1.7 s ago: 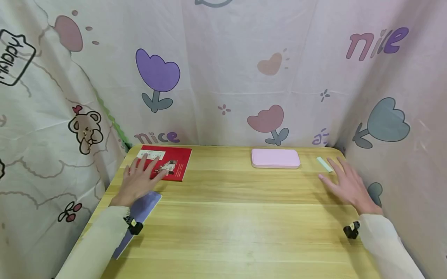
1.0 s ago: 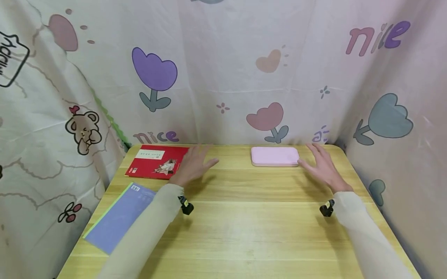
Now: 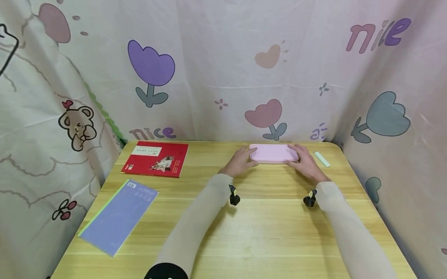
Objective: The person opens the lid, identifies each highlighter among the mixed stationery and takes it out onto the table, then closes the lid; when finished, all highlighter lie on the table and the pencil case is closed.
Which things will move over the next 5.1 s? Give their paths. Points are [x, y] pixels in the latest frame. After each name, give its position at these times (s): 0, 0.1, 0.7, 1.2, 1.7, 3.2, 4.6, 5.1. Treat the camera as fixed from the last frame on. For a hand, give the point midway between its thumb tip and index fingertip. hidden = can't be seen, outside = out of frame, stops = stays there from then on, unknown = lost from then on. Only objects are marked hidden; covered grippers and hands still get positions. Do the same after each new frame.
pink pencil case: [273, 153] [273, 153] [268, 158] [257, 170] [235, 179] [232, 180] [231, 176] [231, 173]
left hand: [254, 156] [255, 157] [249, 160] [235, 173] [212, 185] [215, 185] [204, 162] [210, 176]
right hand: [284, 153] [284, 154] [282, 162] [273, 175] [252, 186] [241, 184] [245, 175] [244, 172]

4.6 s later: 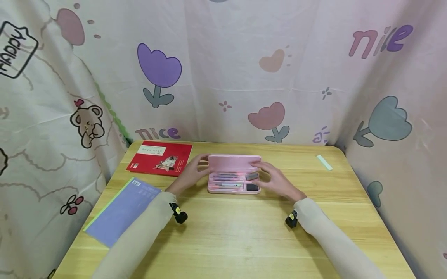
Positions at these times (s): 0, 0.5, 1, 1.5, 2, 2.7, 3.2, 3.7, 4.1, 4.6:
left hand: [207, 162] [213, 176] [213, 180] stops
right hand: [248, 175] [246, 172] [240, 181] [235, 187] [235, 187] [234, 187] [234, 191] [233, 188] [233, 190] [234, 185]

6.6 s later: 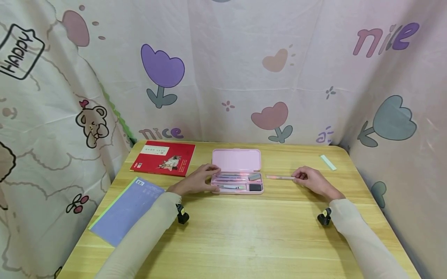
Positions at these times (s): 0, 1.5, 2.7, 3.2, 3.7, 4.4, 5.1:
pale green highlighter: [232, 187] [232, 187] [230, 187] [230, 187] [233, 183] [275, 177] [282, 186]
right hand: [291, 180] [238, 190] [236, 191] [237, 189] [240, 183] [283, 178] [291, 189]

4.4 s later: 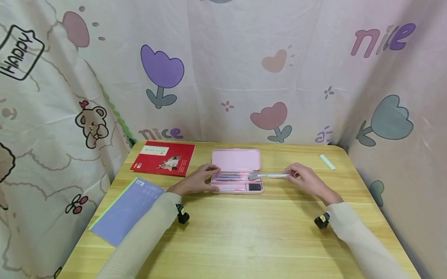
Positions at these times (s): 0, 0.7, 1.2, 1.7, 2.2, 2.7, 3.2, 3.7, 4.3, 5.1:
pale green highlighter: [275, 176] [281, 185] stops
pink highlighter: [232, 188] [232, 188] [232, 188] [232, 188] [232, 188] [232, 188] [232, 188] [230, 188] [233, 189] [280, 187]
right hand: [282, 178] [290, 188] [293, 187] [292, 187] [292, 186] [285, 181] [249, 188] [236, 193] [238, 190] [286, 189]

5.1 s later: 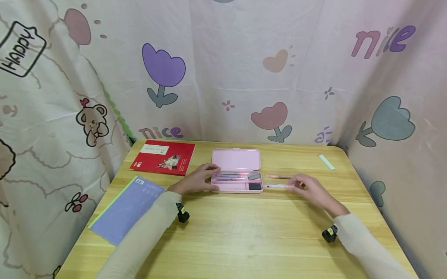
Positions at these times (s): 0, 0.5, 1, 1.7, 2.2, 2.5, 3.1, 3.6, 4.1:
purple and pink highlighter: [231, 178] [231, 178] [231, 178] [231, 178] [231, 178] [231, 178] [232, 178] [255, 168] [301, 168]
right hand: [286, 189] [293, 197] [292, 197] [289, 185] [250, 178] [238, 181] [236, 181] [264, 170] [310, 170]

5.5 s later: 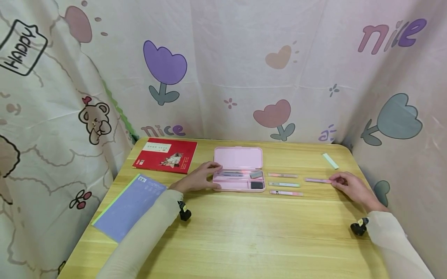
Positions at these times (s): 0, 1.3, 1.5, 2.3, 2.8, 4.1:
right hand: [329, 183] [330, 181] [329, 180] [267, 168] [240, 174] [236, 177]

